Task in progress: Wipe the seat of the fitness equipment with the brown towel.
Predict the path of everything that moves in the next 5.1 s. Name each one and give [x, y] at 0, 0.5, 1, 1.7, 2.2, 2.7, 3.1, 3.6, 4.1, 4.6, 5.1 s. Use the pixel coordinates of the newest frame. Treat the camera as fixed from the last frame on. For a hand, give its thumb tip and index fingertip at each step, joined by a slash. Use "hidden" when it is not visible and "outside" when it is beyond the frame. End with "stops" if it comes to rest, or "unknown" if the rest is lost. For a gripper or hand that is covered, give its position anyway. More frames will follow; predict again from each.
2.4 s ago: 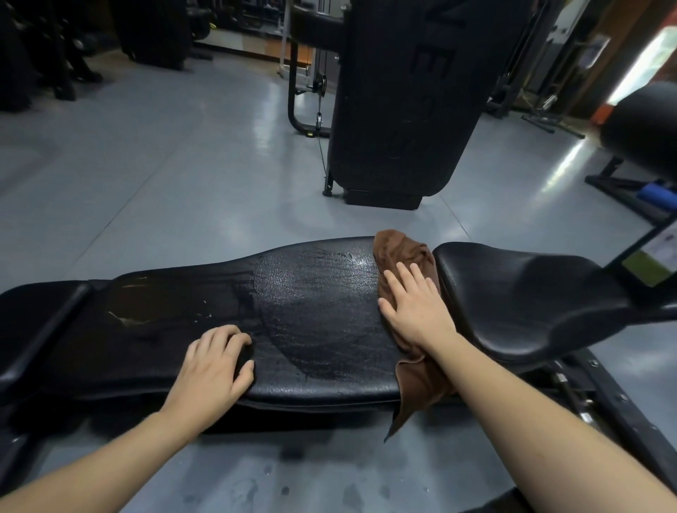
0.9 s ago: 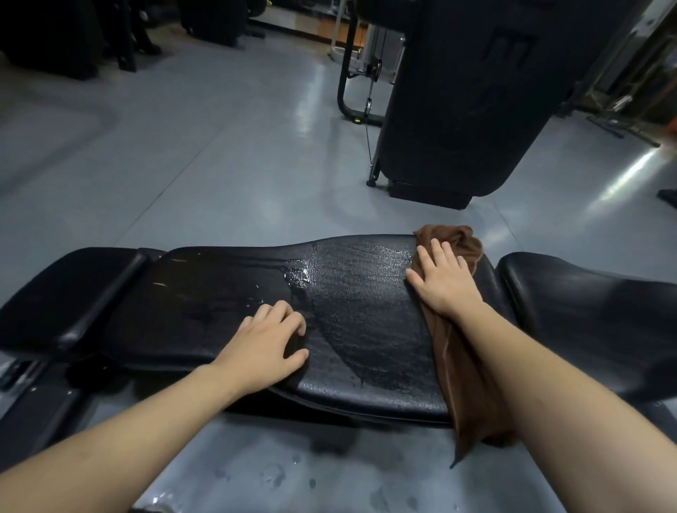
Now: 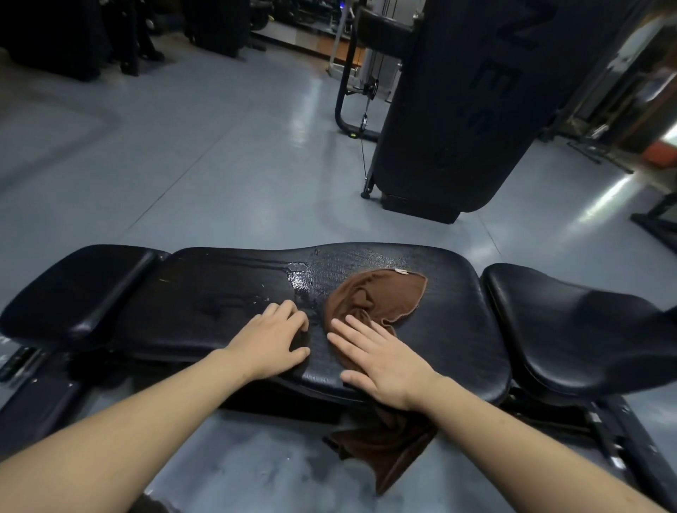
brown towel: [376, 338] [372, 312] [363, 322] [356, 340] [352, 339] [349, 345] [329, 324] [311, 318] [303, 328] [296, 328] [293, 318]
left hand: [312, 349]/[305, 330] [307, 349]/[303, 330] [306, 350]/[301, 329] [337, 329]/[331, 299] [385, 337]/[360, 298] [373, 320]/[362, 287] [348, 285]/[343, 262] [329, 269]/[327, 249] [328, 327]/[321, 295] [323, 331]/[320, 303] [325, 289]/[327, 268]
right hand: [340, 374]/[331, 332] [338, 272]/[343, 252] [329, 311]/[333, 284] [381, 321]/[373, 294] [415, 341]/[417, 305] [416, 339]/[415, 302] [396, 325]/[398, 291] [367, 306]/[372, 275] stops

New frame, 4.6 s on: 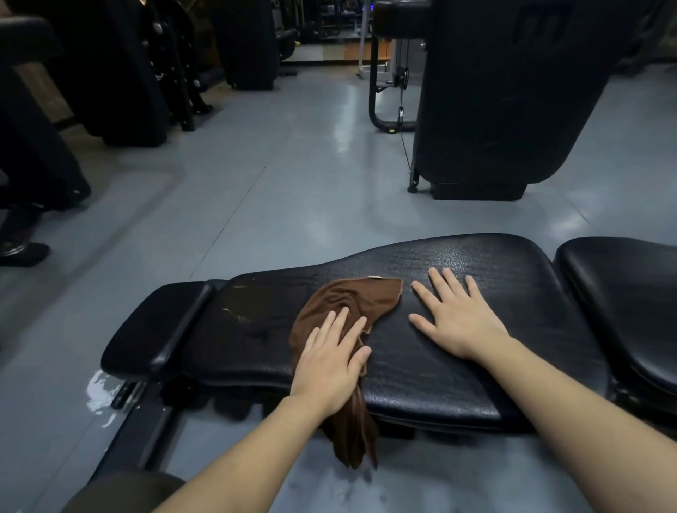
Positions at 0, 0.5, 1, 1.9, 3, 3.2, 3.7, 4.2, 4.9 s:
brown towel: [338, 344] [338, 333] [333, 329] [321, 330] [304, 324] [297, 329] [293, 327] [289, 323] [288, 329]
left hand: [366, 345]/[362, 315] [366, 298]/[366, 276] [364, 308]/[362, 283] [345, 316]/[344, 291] [323, 319]/[327, 294] [314, 333]/[318, 307] [314, 307]/[314, 286] [312, 288]/[312, 270] [306, 327]/[305, 303]
right hand: [413, 312]/[416, 278] [412, 312]/[415, 277] [411, 314]/[414, 278] [412, 313]/[415, 278] [405, 316]/[407, 284] [407, 317]/[404, 284] [389, 326]/[384, 292] [387, 325]/[382, 290] [380, 321]/[382, 287]

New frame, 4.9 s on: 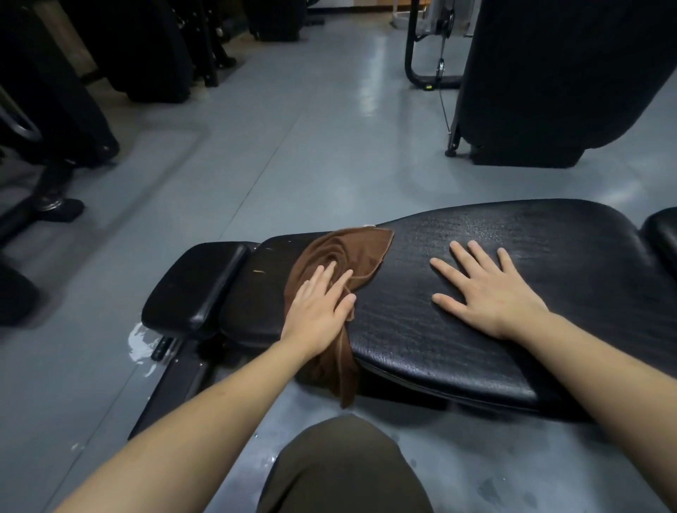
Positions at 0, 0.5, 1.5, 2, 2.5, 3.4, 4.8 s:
brown towel: [330, 294] [326, 291] [321, 286] [318, 292] [308, 289] [314, 288] [283, 293]
left hand: [349, 293]/[348, 268] [348, 267]/[345, 248] [335, 289]/[334, 266] [336, 283]/[334, 261] [332, 249]/[330, 233] [330, 286]/[330, 264] [295, 298]/[295, 277]
right hand: [437, 292]/[434, 255] [437, 292]/[436, 254] [439, 294]/[428, 260] [439, 292]/[428, 260] [438, 292]/[428, 261] [364, 310]/[361, 276] [362, 316]/[363, 280]

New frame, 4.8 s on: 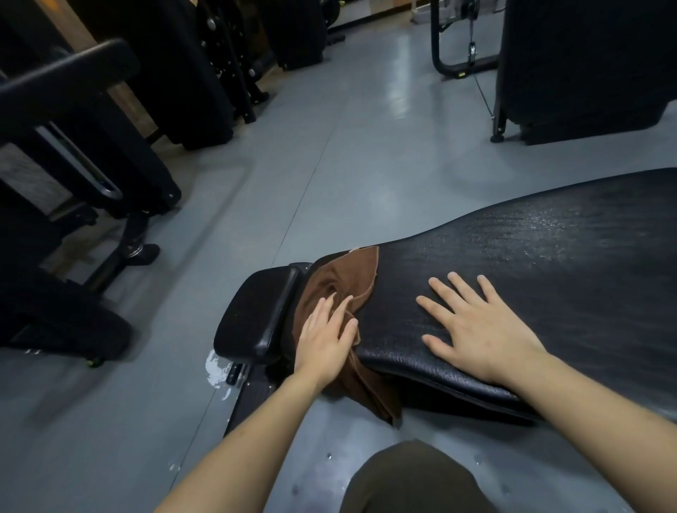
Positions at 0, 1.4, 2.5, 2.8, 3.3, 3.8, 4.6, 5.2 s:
brown towel: [338, 314] [317, 325] [366, 303] [389, 307] [450, 315] [468, 320] [663, 336] [601, 280]
left hand: [352, 318]/[349, 296] [324, 321]/[318, 302] [391, 307]/[396, 280] [420, 314]/[424, 284] [397, 275]/[408, 280] [374, 304]/[372, 280] stops
right hand: [425, 333]/[420, 293] [425, 338]/[429, 305] [425, 335]/[423, 299] [433, 314]/[426, 281] [446, 267]/[456, 250] [421, 300]/[446, 259] [594, 318]/[589, 262] [499, 232]/[506, 205]

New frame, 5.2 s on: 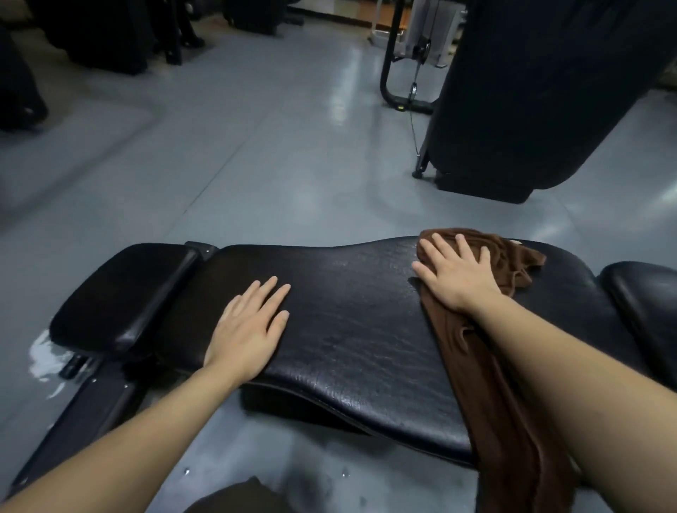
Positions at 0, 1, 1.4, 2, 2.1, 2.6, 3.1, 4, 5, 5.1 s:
brown towel: [481, 323] [410, 364] [557, 397] [563, 354] [550, 348] [386, 320] [357, 351] [302, 343] [126, 311] [130, 311]
left hand: [282, 311]/[285, 282] [281, 311]/[284, 284] [280, 312]/[283, 284] [282, 313]/[285, 284] [282, 312]/[284, 283] [282, 313]/[285, 283] [273, 310]/[279, 280] [282, 318]/[281, 301] [119, 278]/[115, 266] [121, 268]/[117, 258]
right hand: [415, 263]/[424, 239] [378, 372]/[374, 333] [524, 387]/[510, 337] [498, 274]/[506, 251] [479, 265]/[489, 244] [303, 332]/[310, 294] [418, 304]/[412, 267] [337, 322]/[342, 282] [195, 323]/[213, 287] [203, 325]/[226, 299]

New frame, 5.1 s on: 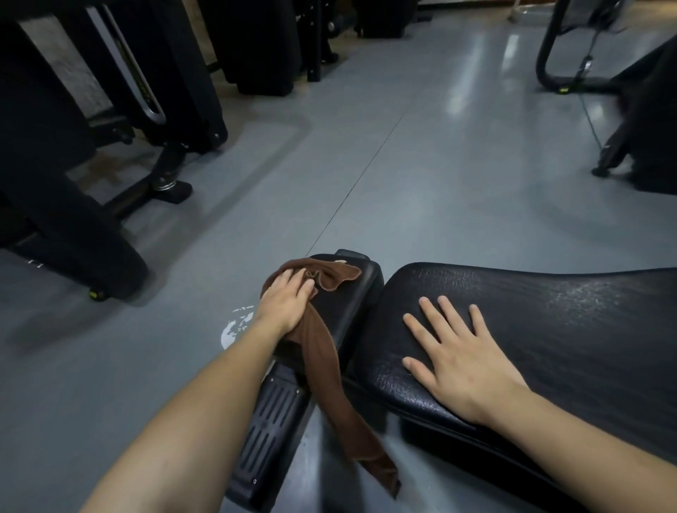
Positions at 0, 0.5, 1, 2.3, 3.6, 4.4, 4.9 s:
brown towel: [311, 323] [343, 313] [333, 329] [334, 317] [318, 325] [332, 334] [320, 329]
left hand: [308, 280]/[301, 268] [372, 291]/[374, 277] [339, 313]/[340, 293] [341, 315]/[337, 294] [347, 364]/[332, 322] [338, 389]/[351, 320] [315, 381]/[336, 313]
right hand: [407, 359]/[419, 327] [407, 361]/[416, 329] [408, 356]/[409, 312] stops

